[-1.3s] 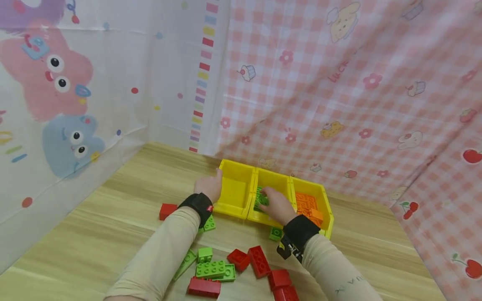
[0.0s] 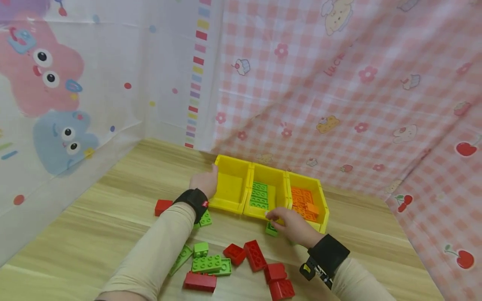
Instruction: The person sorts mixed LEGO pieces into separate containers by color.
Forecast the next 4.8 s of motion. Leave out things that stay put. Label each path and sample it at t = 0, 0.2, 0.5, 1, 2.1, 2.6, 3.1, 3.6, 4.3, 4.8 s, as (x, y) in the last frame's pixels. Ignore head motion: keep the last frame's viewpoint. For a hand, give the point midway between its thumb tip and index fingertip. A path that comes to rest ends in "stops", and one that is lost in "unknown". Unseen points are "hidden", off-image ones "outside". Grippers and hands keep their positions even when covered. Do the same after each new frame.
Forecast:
small green square brick: (272, 229) (271, 228) (270, 233) (273, 201) hidden (273, 208) (273, 208) (273, 208) hidden hidden
small green square brick: hidden hidden hidden (293, 237) (293, 237) (293, 237) (291, 239) (278, 210) (269, 203) (275, 205)
right hand: (266, 219) (270, 230) (271, 234) (273, 205) (272, 209) (285, 228) (286, 234) (274, 210) (268, 203) (295, 190)

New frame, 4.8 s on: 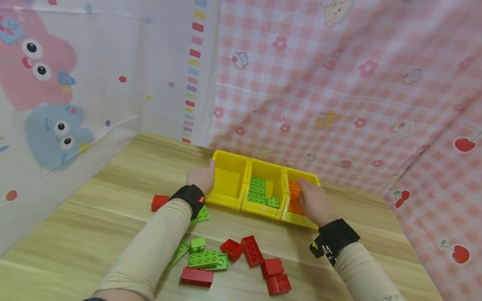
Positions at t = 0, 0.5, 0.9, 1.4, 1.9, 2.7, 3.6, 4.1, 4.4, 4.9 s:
short green plate: hidden hidden (189, 214) (189, 214) (192, 211) (265, 191) (261, 200) stops
long green plate: (203, 258) (203, 258) (203, 258) (203, 258) (203, 258) (203, 258) (203, 258) (207, 256) (208, 255) (262, 196)
left hand: (212, 168) (213, 169) (207, 177) (189, 210) (200, 209) (264, 194) (238, 212) (208, 253) (210, 252) (258, 198)
right hand: (293, 186) (315, 187) stops

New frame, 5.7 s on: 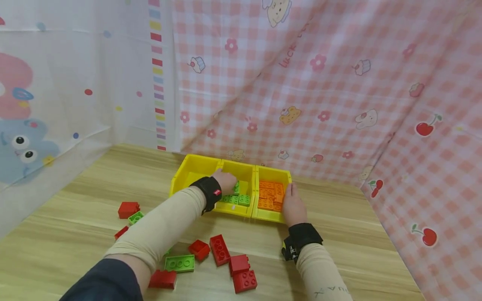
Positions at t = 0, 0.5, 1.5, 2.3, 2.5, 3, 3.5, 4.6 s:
long green plate: (179, 263) (179, 263) (182, 264) (204, 240) (232, 190) (234, 187) (231, 186) (228, 185)
long green plate: (135, 263) (135, 263) (135, 263) (135, 263) (135, 263) hidden hidden (140, 254)
left hand: (231, 189) (231, 188) (182, 258) (209, 235) (231, 193) (230, 185) (225, 188) (142, 252)

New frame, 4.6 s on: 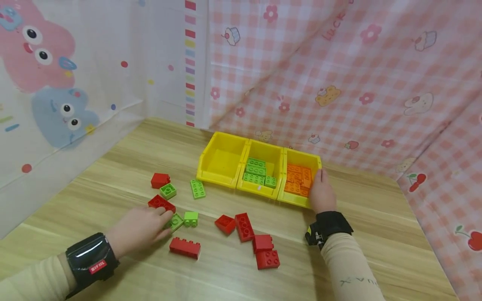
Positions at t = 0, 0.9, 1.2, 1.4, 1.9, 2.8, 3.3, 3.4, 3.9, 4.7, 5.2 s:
long green plate: (172, 224) (190, 201) (237, 182) (257, 173) (264, 160) (257, 166) stops
short green plate: (197, 189) (197, 189) (197, 189) (197, 189) (197, 189) (197, 189) (197, 189) (197, 189) (201, 195) (211, 194) (254, 190)
left hand: (174, 223) (192, 202) (233, 182) (250, 174) (263, 154) (253, 163) (205, 180) (200, 182) (199, 188) (209, 193) (248, 188)

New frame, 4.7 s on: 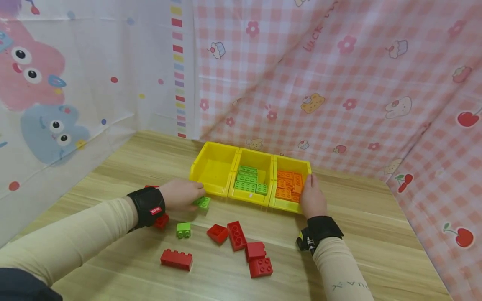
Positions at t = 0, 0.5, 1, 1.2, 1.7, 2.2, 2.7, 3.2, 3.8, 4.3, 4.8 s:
short green plate: (202, 202) (244, 197) (260, 164) (257, 167) (253, 174) (249, 173) stops
small green square brick: (161, 201) (161, 201) (161, 201) (161, 201) (161, 201) (160, 203) (159, 205) (164, 202) (234, 181) hidden hidden
left hand: (201, 201) (239, 195) (255, 165) (251, 164) (248, 170) (231, 179) (166, 194) (169, 200) (234, 182) (253, 160) (248, 162)

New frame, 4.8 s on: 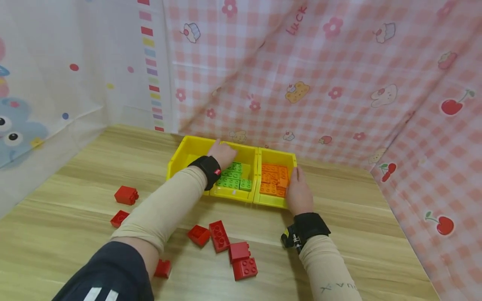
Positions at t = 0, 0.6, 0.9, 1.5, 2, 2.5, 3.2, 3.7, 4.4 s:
left hand: (231, 157) (223, 159) (199, 173) (167, 220) (161, 235) (171, 236) (225, 210) (242, 162) (241, 160)

